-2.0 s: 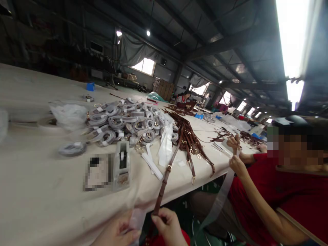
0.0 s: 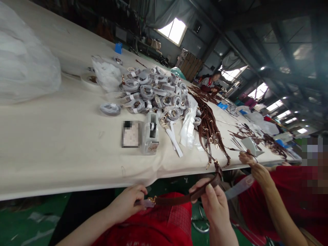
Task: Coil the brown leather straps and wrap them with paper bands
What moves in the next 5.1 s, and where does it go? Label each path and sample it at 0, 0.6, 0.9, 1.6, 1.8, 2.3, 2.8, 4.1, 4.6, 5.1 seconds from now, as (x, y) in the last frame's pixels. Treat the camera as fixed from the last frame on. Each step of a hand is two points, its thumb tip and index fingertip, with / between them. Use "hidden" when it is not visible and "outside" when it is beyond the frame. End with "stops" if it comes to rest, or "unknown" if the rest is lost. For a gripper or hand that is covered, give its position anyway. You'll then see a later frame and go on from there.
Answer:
brown leather strap: (195, 195) (195, 194) (200, 190) (191, 174) (194, 175) (186, 170) (187, 166) (193, 161) (181, 169) (174, 180)
translucent plastic sleeve: (148, 204) (150, 201) (156, 208) (156, 201) (154, 203) (157, 199) (156, 199) hidden hidden hidden
left hand: (143, 208)/(141, 210) (151, 206)/(147, 207) (158, 211)/(157, 219) (161, 192)/(148, 206) (159, 193)/(150, 210) (161, 190)/(155, 207) (162, 196)/(157, 207) unknown
right hand: (207, 186)/(199, 187) (205, 185)/(196, 186) (208, 179)/(201, 182) (193, 176)/(183, 170) (198, 173)/(189, 171) (179, 182)/(177, 178) (179, 173)/(173, 173) (185, 167)/(180, 165) (174, 182)/(167, 181) (185, 170)/(178, 168)

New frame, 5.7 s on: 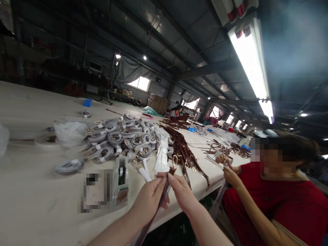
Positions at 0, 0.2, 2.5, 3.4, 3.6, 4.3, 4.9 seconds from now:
brown leather strap: (162, 198) (162, 199) (152, 239) (122, 245) (127, 245) outside outside
translucent plastic sleeve: (155, 213) (155, 214) (152, 239) (122, 245) (127, 245) outside outside
right hand: (171, 173)/(160, 174) (175, 167)/(162, 173) (158, 226)/(161, 237) (209, 172)/(213, 182) (174, 209)/(174, 226) outside (147, 243)/(145, 233)

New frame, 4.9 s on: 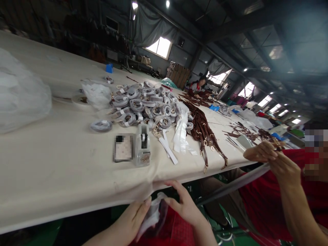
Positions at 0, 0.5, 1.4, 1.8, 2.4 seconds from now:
brown leather strap: (153, 216) (150, 210) (151, 194) (156, 202) (143, 208)
translucent plastic sleeve: (153, 216) (150, 210) (151, 194) (156, 202) (143, 208)
left hand: (151, 200)/(153, 216) (154, 188)/(155, 220) (147, 189)/(146, 187) (157, 210)/(153, 221) (143, 180)/(153, 202)
right hand: (167, 199)/(164, 191) (159, 209)/(152, 202) (156, 232)/(147, 235) (171, 199)/(168, 199) (152, 211)/(143, 211)

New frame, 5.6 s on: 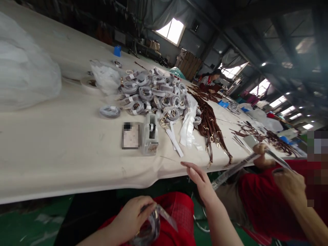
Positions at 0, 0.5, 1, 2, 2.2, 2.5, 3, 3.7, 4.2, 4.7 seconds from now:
brown leather strap: (149, 226) (148, 230) (149, 229) (152, 231) (154, 237) (159, 238) (156, 232) (157, 228) (158, 229) (163, 231)
translucent plastic sleeve: (149, 226) (148, 230) (149, 229) (152, 231) (154, 237) (159, 238) (156, 232) (157, 228) (158, 229) (163, 231)
white paper band: (173, 161) (167, 213) (165, 223) (164, 218) (165, 212) (167, 215) (162, 207) (161, 213) (161, 215) (162, 217)
left hand: (157, 201)/(152, 216) (165, 202)/(157, 217) (166, 202)/(160, 214) (163, 204)/(152, 220) (166, 214)/(156, 230) (164, 222)/(161, 236) (159, 209)/(156, 224) (159, 215)/(158, 214) (163, 227)/(162, 236) (161, 234)/(158, 242)
right hand: (190, 167)/(182, 164) (185, 211)/(184, 218) (183, 227)/(181, 234) (171, 212)/(171, 218) (169, 200)/(170, 206) (166, 198)/(165, 215) (162, 201)/(164, 213) (161, 211)/(160, 224) (161, 214)/(160, 223) (164, 224)/(164, 224)

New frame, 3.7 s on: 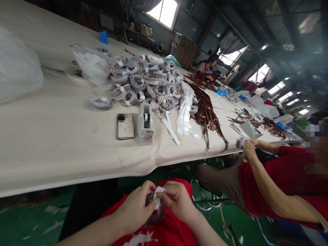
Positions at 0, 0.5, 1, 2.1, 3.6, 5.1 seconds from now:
brown leather strap: (155, 209) (156, 209) (160, 211) (153, 198) (149, 180) (141, 182)
translucent plastic sleeve: (155, 209) (156, 209) (160, 211) (153, 198) (150, 177) (143, 179)
white paper band: (158, 196) (159, 198) (160, 200) (157, 192) (148, 180) (137, 183)
left hand: (157, 198)/(156, 197) (160, 208)/(160, 215) (159, 214)/(157, 220) (162, 190)/(165, 187) (151, 177)/(155, 172) (141, 179)/(146, 174)
right hand: (158, 194)/(158, 205) (158, 197)/(158, 204) (162, 205)/(162, 205) (155, 204)/(154, 191) (151, 194)/(150, 183) (152, 140)/(151, 147)

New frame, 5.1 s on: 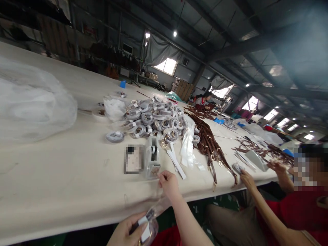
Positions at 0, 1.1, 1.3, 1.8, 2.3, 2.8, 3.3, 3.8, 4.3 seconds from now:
brown leather strap: (148, 226) (153, 220) (154, 218) (156, 229) (164, 244) (167, 239) outside stops
translucent plastic sleeve: (151, 223) (155, 217) (157, 215) (160, 226) (164, 244) (169, 240) outside outside outside
white paper band: (144, 228) (152, 214) (152, 212) (154, 221) (165, 234) (163, 237) outside outside outside
left hand: (150, 222)/(152, 215) (159, 219)/(155, 204) (159, 218)/(156, 203) (161, 227)/(159, 211) outside/(172, 227) (157, 230)/(164, 217) (154, 243)/(164, 230) outside/(162, 241) outside
right hand: (160, 173)/(159, 181) (156, 225)/(154, 240) (156, 232)/(153, 240) outside outside/(163, 217) outside/(169, 219) (170, 231)/(167, 241) (172, 227)/(170, 235) (170, 223)/(171, 236)

